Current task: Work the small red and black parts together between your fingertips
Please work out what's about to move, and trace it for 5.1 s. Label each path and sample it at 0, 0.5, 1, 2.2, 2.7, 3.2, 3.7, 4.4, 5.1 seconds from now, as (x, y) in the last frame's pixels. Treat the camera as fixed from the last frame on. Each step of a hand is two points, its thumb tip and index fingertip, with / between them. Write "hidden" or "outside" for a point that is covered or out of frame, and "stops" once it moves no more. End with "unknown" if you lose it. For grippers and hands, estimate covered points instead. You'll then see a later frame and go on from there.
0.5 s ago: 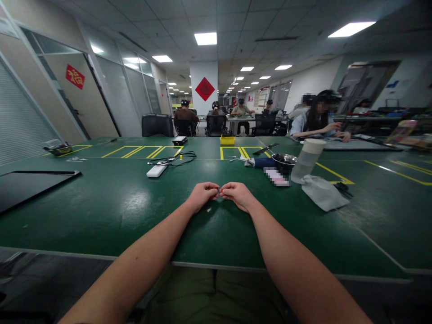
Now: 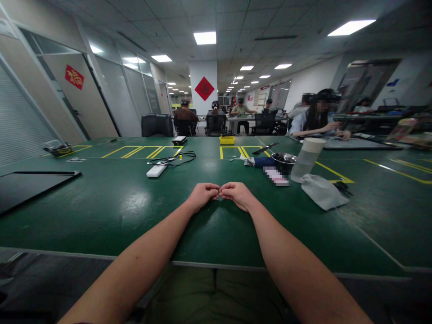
left hand: (219, 193)/(221, 190) (217, 191)/(219, 186) (212, 181)/(218, 187) (213, 181)/(219, 187) (212, 180)/(219, 187) (211, 180)/(219, 187) (216, 184)/(220, 188) (210, 179)/(218, 186) (217, 187)/(219, 188)
right hand: (221, 192)/(222, 191) (221, 191)/(222, 189) (232, 176)/(224, 188) (227, 180)/(222, 189) (227, 179)/(223, 189) (228, 179)/(223, 189) (225, 184)/(222, 190) (231, 177)/(224, 188) (222, 190)/(222, 190)

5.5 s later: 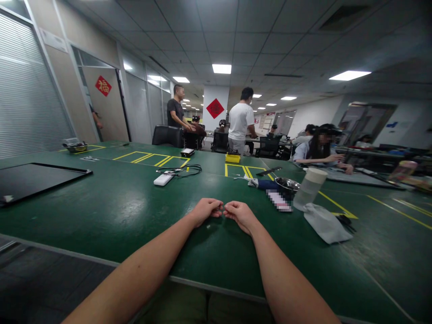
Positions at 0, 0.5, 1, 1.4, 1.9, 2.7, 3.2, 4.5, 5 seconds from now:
left hand: (221, 204)/(224, 205) (216, 196)/(223, 204) (214, 194)/(223, 204) (214, 194)/(223, 204) (221, 210)/(223, 206) (213, 194)/(223, 203) (222, 209)/(223, 204) (213, 198)/(219, 204) (220, 213)/(224, 208)
right hand: (225, 206)/(225, 208) (237, 195)/(226, 207) (239, 195)/(227, 206) (236, 196)/(227, 207) (225, 210)/(225, 208) (239, 195)/(227, 206) (226, 210)/(226, 206) (229, 205)/(226, 205) (225, 211)/(225, 205)

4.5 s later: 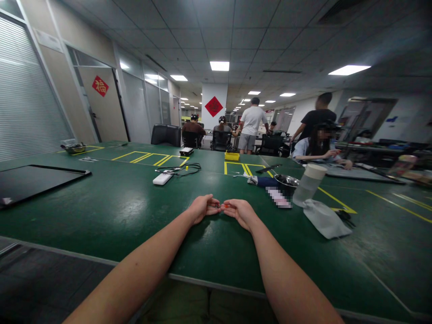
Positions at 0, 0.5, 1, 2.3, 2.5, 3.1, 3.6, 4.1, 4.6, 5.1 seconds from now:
left hand: (213, 196)/(218, 202) (220, 211)/(223, 206) (217, 200)/(221, 205) (220, 203)/(222, 206) (221, 211)/(222, 208) stops
right hand: (228, 202)/(226, 203) (225, 209)/(225, 203) (237, 193)/(226, 204) (227, 201)/(224, 204) (223, 208)/(223, 207) stops

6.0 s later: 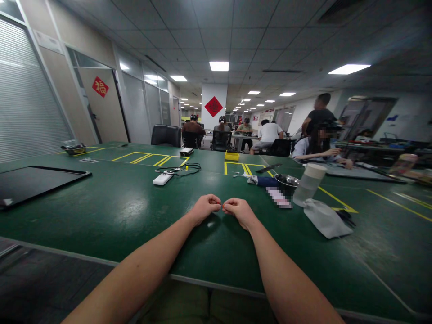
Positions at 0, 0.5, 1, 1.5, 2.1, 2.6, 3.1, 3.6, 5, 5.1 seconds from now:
small red and black parts: (222, 207) (222, 208) (220, 212) (219, 214) (218, 215) (226, 200) (223, 205) (227, 203) hidden hidden
left hand: (221, 208)/(221, 204) (223, 211)/(222, 207) (222, 214)/(221, 207) (220, 217)/(224, 207) (221, 219)/(225, 210) (220, 203)/(220, 204) (223, 207)/(223, 207) (218, 202)/(216, 198) (174, 208)/(169, 212) (164, 207)/(159, 211)
right hand: (224, 206)/(224, 206) (222, 209)/(223, 208) (223, 214)/(222, 206) (221, 217)/(215, 213) (221, 221)/(215, 215) (225, 205)/(224, 197) (220, 211)/(221, 202) (226, 202)/(230, 202) (225, 203)/(224, 206) (225, 203)/(224, 207)

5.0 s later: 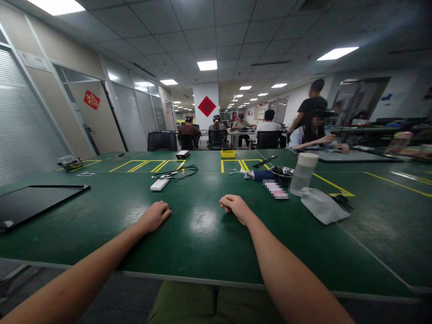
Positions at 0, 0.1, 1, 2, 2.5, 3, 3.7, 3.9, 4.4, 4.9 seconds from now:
left hand: (172, 211)/(168, 216) (163, 211)/(159, 216) (204, 199)/(204, 207) (220, 215)/(223, 208) (220, 210)/(221, 209) (220, 205)/(220, 201) stops
right hand: (221, 201)/(221, 205) (221, 202)/(221, 205) (222, 201)/(221, 204) (223, 214)/(223, 208) (224, 210)/(222, 208) (224, 203)/(223, 196) (223, 203)/(222, 201) stops

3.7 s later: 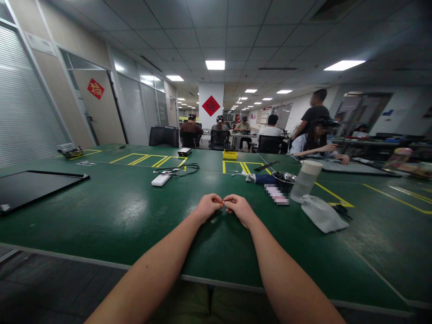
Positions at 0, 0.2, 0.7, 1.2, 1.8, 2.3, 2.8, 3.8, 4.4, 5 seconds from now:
left hand: (221, 207)/(223, 204) (223, 206)/(224, 205) (218, 207)/(222, 204) (221, 206)/(224, 204) (222, 198)/(224, 203) (219, 195)/(224, 202) (225, 204)/(225, 205) (225, 204)/(225, 205) (221, 196)/(224, 201) (218, 193)/(223, 200)
right hand: (224, 204)/(224, 202) (225, 203)/(225, 201) (226, 204)/(225, 201) (225, 204)/(225, 201) (230, 194)/(227, 199) (233, 193)/(227, 200) (228, 205)/(226, 200) (228, 203)/(225, 200) (230, 195)/(226, 199) (235, 191)/(227, 199)

